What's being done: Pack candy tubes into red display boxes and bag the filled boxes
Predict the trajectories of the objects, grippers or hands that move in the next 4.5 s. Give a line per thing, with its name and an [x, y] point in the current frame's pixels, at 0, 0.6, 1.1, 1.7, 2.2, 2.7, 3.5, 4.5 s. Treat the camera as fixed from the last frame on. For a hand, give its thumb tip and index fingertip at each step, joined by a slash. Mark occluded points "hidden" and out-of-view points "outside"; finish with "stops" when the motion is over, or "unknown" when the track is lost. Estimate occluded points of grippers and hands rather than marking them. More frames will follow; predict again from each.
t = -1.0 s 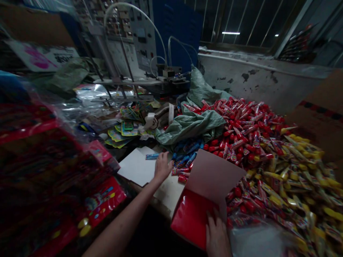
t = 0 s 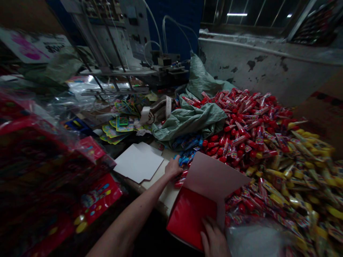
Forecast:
blue candy tube: [175, 158] [160, 176] [169, 197] [171, 198] [180, 205] [174, 180] [170, 165] [167, 169]
blue candy tube: [185, 161] [176, 175] [204, 190] [184, 184] [189, 188] [197, 187] [197, 187] [191, 189]
blue candy tube: hidden [168, 172] hidden hidden [194, 199] [190, 186] [189, 184] [184, 190]
left hand: [182, 169]/[181, 159] [166, 183]/[166, 172] [176, 205]/[177, 188] [176, 202]/[177, 187] [189, 212]/[188, 191] [173, 184]/[175, 180] [175, 167]/[173, 166] [176, 173]/[175, 173]
right hand: [204, 230]/[201, 220] [175, 185]/[175, 174] [201, 192]/[202, 185] [185, 192]/[181, 190] [197, 197]/[195, 190] [197, 190]/[194, 182] [197, 189]/[194, 182] [196, 196]/[195, 186]

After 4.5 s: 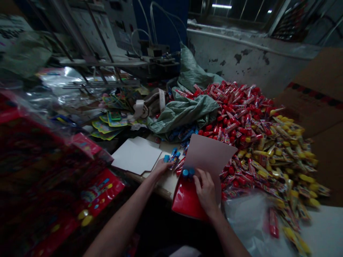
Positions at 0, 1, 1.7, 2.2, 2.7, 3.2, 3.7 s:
red display box with white lid: [199, 178] [201, 182] [201, 179] [200, 177] [203, 179] [200, 176] [204, 172]
blue candy tube: [167, 159] [154, 184] [165, 189] [165, 181] [172, 183] [178, 185] [188, 211]
blue candy tube: [175, 156] [163, 175] [175, 180] [202, 179] [188, 177] [191, 180] [191, 180]
left hand: [175, 162]/[174, 162] [166, 183]/[165, 182] [177, 193]/[172, 195] [176, 181]/[172, 182] unknown
right hand: [196, 177]/[195, 170] [188, 182]/[185, 175] [182, 185]/[180, 173] [199, 176]/[201, 174] [188, 184]/[189, 176] [203, 194]/[203, 182] [193, 205]/[187, 194]

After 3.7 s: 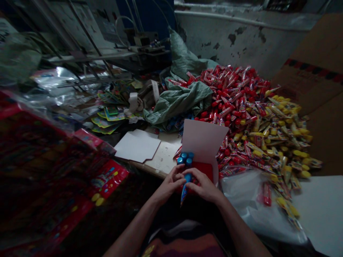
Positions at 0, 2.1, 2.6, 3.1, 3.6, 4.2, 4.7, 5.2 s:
blue candy tube: [185, 188] hidden [181, 173] stops
blue candy tube: hidden hidden hidden hidden hidden [200, 170] [191, 168] [190, 169]
blue candy tube: hidden hidden hidden hidden [161, 157] [165, 182] [165, 189] [176, 190]
blue candy tube: hidden hidden hidden hidden [156, 164] [161, 194] [160, 200] [170, 201]
left hand: [185, 178]/[184, 165] [177, 107]/[173, 104] [181, 129]/[180, 124] [170, 140]/[172, 137] [160, 146]/[158, 144] [165, 168]/[163, 162] [162, 173]/[162, 167] [172, 173]/[173, 166]

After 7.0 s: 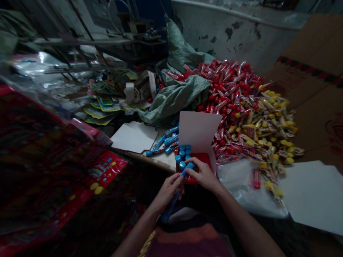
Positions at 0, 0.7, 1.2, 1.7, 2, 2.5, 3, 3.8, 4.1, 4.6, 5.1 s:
red display box with white lid: [196, 150] [196, 150] [196, 150] [197, 148] [193, 144] [191, 146] [190, 144] [191, 146] [192, 144] [191, 145] [176, 140]
blue candy tube: [186, 172] [188, 167] [186, 164] [186, 164] hidden hidden hidden hidden hidden hidden hidden
blue candy tube: [169, 210] [176, 174] [187, 173] [184, 172] [179, 165] [176, 166] [174, 165] [186, 163] [184, 160] [185, 144] [185, 144]
blue candy tube: [154, 152] [154, 152] [154, 152] [154, 152] [154, 152] [149, 150] [155, 149] [175, 162] [179, 158] [178, 146] [178, 146]
left hand: [182, 175]/[185, 176] [155, 160]/[164, 154] [165, 171]/[166, 162] [183, 178]/[178, 167] [180, 175]/[172, 165] [155, 159]/[154, 152] [155, 157]/[154, 154] [177, 166]/[179, 163] [177, 165]/[179, 162] [170, 156]/[170, 152] [163, 146]/[164, 145]
right hand: [188, 168]/[187, 162] [187, 172]/[187, 167] [192, 177]/[194, 172] [188, 174]/[186, 170] [183, 168]/[179, 166] [178, 170]/[172, 168] [183, 162]/[178, 152] [185, 167]/[186, 159] [184, 168]/[183, 157] [194, 167]/[195, 153] [195, 153]/[193, 144]

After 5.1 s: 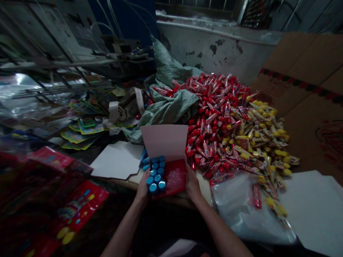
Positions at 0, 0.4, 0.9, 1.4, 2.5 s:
red candy tube: hidden [202, 166] [206, 165] [171, 163] hidden
left hand: [152, 170]/[154, 168] [148, 170]/[146, 162] [166, 169]/[169, 161] [160, 169]/[164, 156] [167, 168]/[168, 159]
right hand: [188, 174]/[186, 164] [194, 169]/[195, 165] [207, 167]/[204, 162] [176, 163]/[170, 160] [198, 149]/[198, 143]

